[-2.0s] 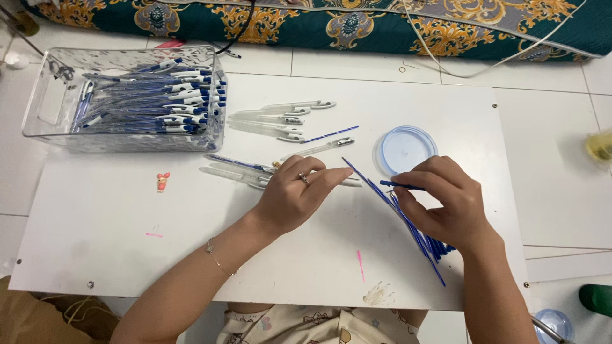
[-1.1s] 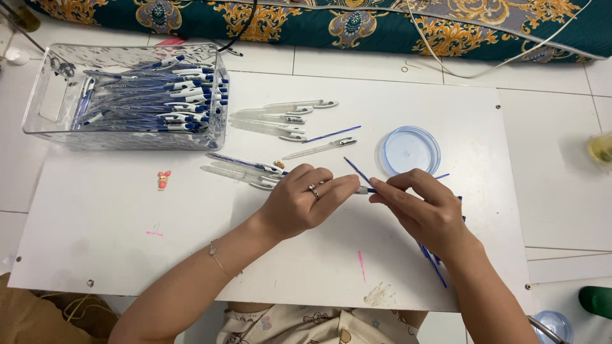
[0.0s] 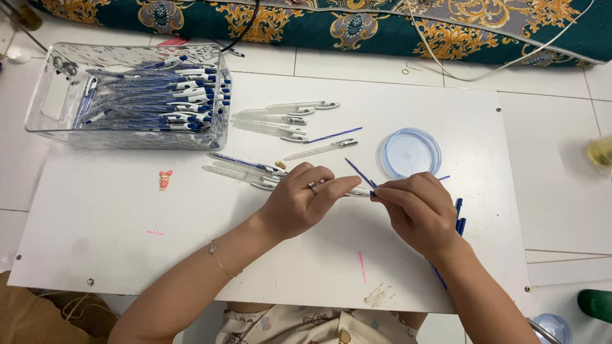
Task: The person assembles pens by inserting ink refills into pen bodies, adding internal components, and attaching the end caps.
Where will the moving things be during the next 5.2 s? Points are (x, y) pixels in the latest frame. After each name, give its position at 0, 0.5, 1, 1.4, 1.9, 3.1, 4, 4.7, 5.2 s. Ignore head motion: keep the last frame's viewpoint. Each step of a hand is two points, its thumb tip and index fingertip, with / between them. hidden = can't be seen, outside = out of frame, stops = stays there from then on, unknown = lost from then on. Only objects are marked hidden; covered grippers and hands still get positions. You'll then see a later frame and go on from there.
clear pen barrel with white clip: (342, 189) (229, 86) hidden hidden hidden hidden hidden hidden hidden
blue pen plunger cap: (374, 194) (263, 91) hidden hidden hidden hidden hidden hidden hidden
clear pen barrel with white clip: (322, 149) (322, 149) (322, 149) (328, 153) (320, 139) (316, 149) (332, 149) (333, 171) (313, 160)
round blue plastic dish: (411, 154) (411, 154) (411, 154) (411, 154) (411, 154) (427, 143) stops
blue ink refill: (365, 179) (365, 179) (365, 179) (365, 179) (365, 179) (365, 179) (365, 179) (365, 179) (357, 206)
small metal spring: hidden hidden hidden hidden hidden hidden (421, 149) (396, 169) (398, 164)
left hand: (343, 188)/(353, 181) (233, 88)/(248, 81) (232, 101)/(235, 90) (307, 157)/(308, 160) (283, 146)/(306, 132) (294, 152)/(313, 143) (320, 157)/(332, 143) (339, 183)/(352, 169) (343, 198)/(354, 191)
right hand: (376, 190)/(374, 191) (403, 163)/(398, 155) (420, 158)/(416, 151) (429, 163)/(421, 149) (431, 171)/(418, 165) (438, 141)/(435, 146) (430, 149)/(421, 140) (399, 175)/(394, 167) (407, 164)/(399, 159)

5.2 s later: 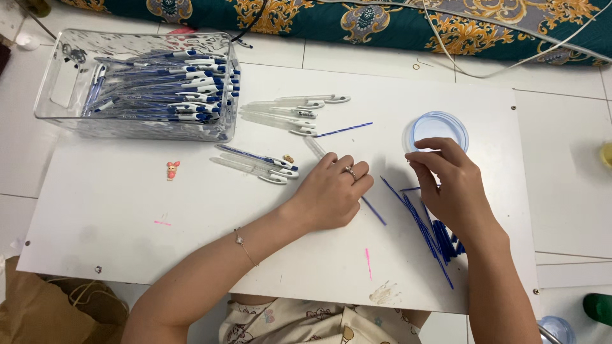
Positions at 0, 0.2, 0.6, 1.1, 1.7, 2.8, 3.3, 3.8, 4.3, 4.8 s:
clear pen barrel with white clip: (321, 155) (318, 161) (310, 180) (322, 194) (324, 196) (320, 189) (350, 187) (352, 187) (338, 174) (345, 178)
blue ink refill: (366, 203) (364, 210) (366, 189) (342, 158) (345, 162) (454, 154) (455, 196) (421, 191) (365, 162) hidden
small metal spring: (408, 161) (410, 162) (395, 170) (375, 183) (370, 187) (404, 177) (396, 191) hidden hidden hidden
left hand: (350, 194)/(362, 187) (356, 211)/(370, 202) (374, 194)/(380, 196) (338, 154)/(341, 154) (343, 161)/(346, 161) (332, 203)/(328, 189) (365, 197)/(357, 186) (364, 196)/(357, 186) (351, 180)/(345, 171) (356, 187)/(353, 177)
right hand: (418, 161)/(409, 156) (416, 162)/(409, 158) (412, 160)/(405, 156) (383, 184)/(373, 177) (374, 191)/(366, 183) (416, 172)/(418, 165) (407, 195)/(410, 190) (400, 197)/(401, 178) (444, 230)/(452, 237) (450, 213)/(452, 222)

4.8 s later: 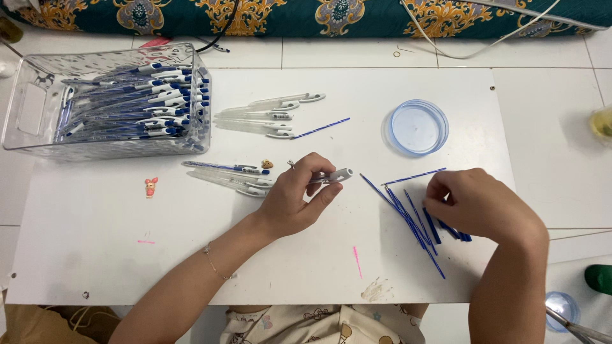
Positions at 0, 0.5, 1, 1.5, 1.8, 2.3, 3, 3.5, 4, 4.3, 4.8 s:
clear pen barrel with white clip: (323, 178) (331, 180) (325, 178) (325, 174) (327, 182) (331, 183) (326, 176) (323, 171) (142, 106) (156, 103) hidden
blue pen plunger cap: hidden (402, 173) (367, 179) (371, 176) (370, 176) (369, 177) (367, 178) (355, 171) hidden hidden hidden
bunch of blue refills and caps: (425, 223) (425, 223) (425, 223) (425, 223) (425, 223) (425, 223) (425, 223) (425, 223) (425, 223) (395, 201) (443, 217)
left hand: (336, 187)/(332, 177) (333, 172)/(340, 178) (340, 175)/(340, 175) (334, 174)/(331, 160) (340, 186)/(338, 173) (336, 186)/(336, 175) (333, 180)/(328, 165) (330, 172)/(329, 164) (152, 109)/(149, 96) (166, 101)/(165, 93) (159, 107)/(157, 100)
right hand: (435, 202)/(438, 211) (396, 175)/(388, 169) (376, 179)/(369, 177) (381, 173)/(376, 168) (369, 189)/(363, 180) (368, 196)/(356, 182) (369, 179)/(366, 173) (368, 183)/(363, 162) (413, 224)/(422, 177) (388, 205)/(387, 200) (395, 212)/(389, 215)

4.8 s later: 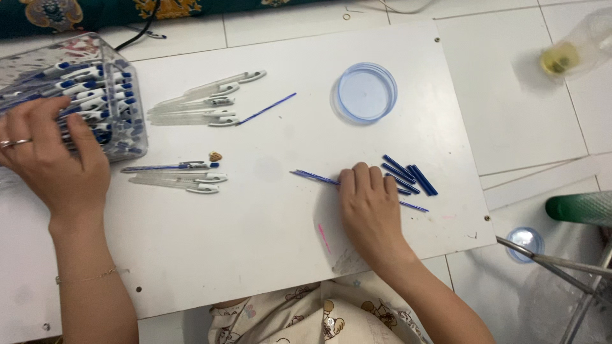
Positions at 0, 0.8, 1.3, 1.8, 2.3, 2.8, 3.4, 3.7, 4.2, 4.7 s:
bunch of blue refills and caps: (392, 183) (374, 191) (367, 190) (349, 184) (357, 183) (368, 179) (366, 179) (368, 181) (371, 188) (389, 185)
bunch of clear pen barrels: (204, 103) (204, 103) (204, 103) (204, 103) (217, 100) (222, 95) (274, 111) (249, 131) (189, 205) (183, 222)
small bunch of clear pen barrels: (179, 181) (179, 181) (179, 181) (179, 181) (179, 181) (179, 181) (179, 181) (179, 181) (188, 213) (185, 232)
left hand: (70, 113)/(67, 105) (196, 152)/(197, 135) (334, 190)/(350, 176) (322, 170)/(335, 149) (206, 116)/(208, 87) (209, 108)/(208, 90) (243, 120)/(253, 118) (204, 137)/(226, 135) (163, 195)/(180, 199) (164, 211)/(169, 216)
right hand: (355, 184)/(350, 188) (369, 204)/(405, 161) (345, 219)/(386, 160) (344, 197)/(353, 168) (366, 194)/(367, 185) (400, 195)/(387, 194) (423, 202)/(392, 201) (415, 194)/(388, 195) (401, 189)/(388, 189) (380, 180)/(405, 196)

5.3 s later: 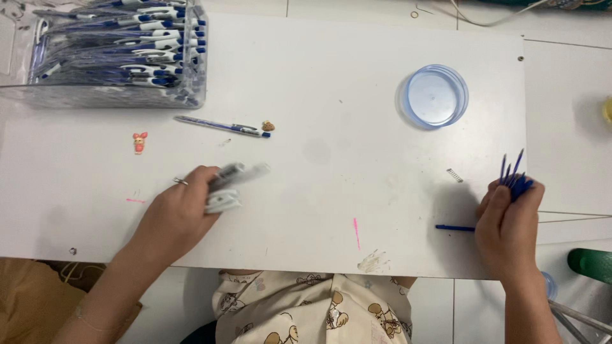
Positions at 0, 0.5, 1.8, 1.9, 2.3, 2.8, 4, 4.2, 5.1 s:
blue ink refill: hidden hidden (326, 125) (326, 125) (326, 125) (338, 125) (318, 115) (323, 117) (442, 114)
bunch of blue refills and caps: (515, 183) (456, 173) (395, 170) (391, 185) stops
bunch of clear pen barrels: (215, 189) (285, 177) (306, 160) (306, 162) (290, 168) stops
assembled blue and white pen: (224, 126) (224, 126) (211, 144) stops
blue pen plunger cap: (455, 227) (455, 227) (455, 227) (455, 227) (455, 227) (446, 226) (438, 218) stops
small metal spring: (454, 175) hidden hidden hidden (420, 141) hidden (350, 154) (356, 148) (382, 123)
left hand: (224, 205)/(217, 176) (263, 162)/(278, 164) (322, 168)/(321, 135) (316, 156)/(315, 130) (313, 123)/(306, 130) (324, 123)/(325, 125) (303, 95)/(304, 83) (311, 101)/(313, 96) (336, 125)/(343, 110)
right hand: (501, 191)/(506, 190) (451, 178)/(463, 176) (395, 169)/(409, 146) (414, 166)/(419, 148) (427, 147)/(424, 144) (458, 234)/(448, 230) (349, 161)/(347, 154) (351, 157)/(347, 148) (398, 127)/(392, 114)

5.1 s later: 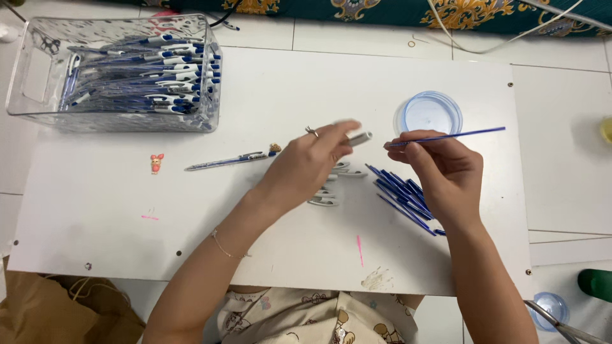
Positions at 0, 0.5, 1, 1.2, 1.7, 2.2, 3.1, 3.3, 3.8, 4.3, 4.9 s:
blue ink refill: (446, 137) (427, 154) (410, 142) (403, 130) hidden hidden hidden hidden hidden hidden hidden
clear pen barrel with white clip: (344, 143) (353, 158) (344, 144) (342, 146) (342, 153) (334, 150) (333, 155) (336, 155) (337, 161) (341, 163) (190, 56)
blue pen plunger cap: hidden hidden hidden hidden (399, 155) (384, 159) (384, 169) (389, 169) (384, 171) (316, 119) (234, 56)
left hand: (349, 144)/(355, 132) (363, 162)/(373, 150) (355, 150)/(359, 138) (358, 152)/(354, 143) (357, 153)/(349, 152) (355, 147)/(343, 162) (365, 152)/(344, 177) (369, 159)/(349, 172) (350, 157)/(341, 141) (352, 157)/(341, 124) (208, 58)/(202, 46)
right hand: (405, 147)/(400, 136) (389, 161)/(386, 146) (388, 181)/(386, 170) (389, 181)/(387, 171) (397, 165)/(396, 156) (392, 162)/(391, 155) (381, 179)/(420, 121) (373, 177)/(393, 142) (380, 173)/(384, 164) (380, 180)/(385, 171) (377, 167)/(374, 160)

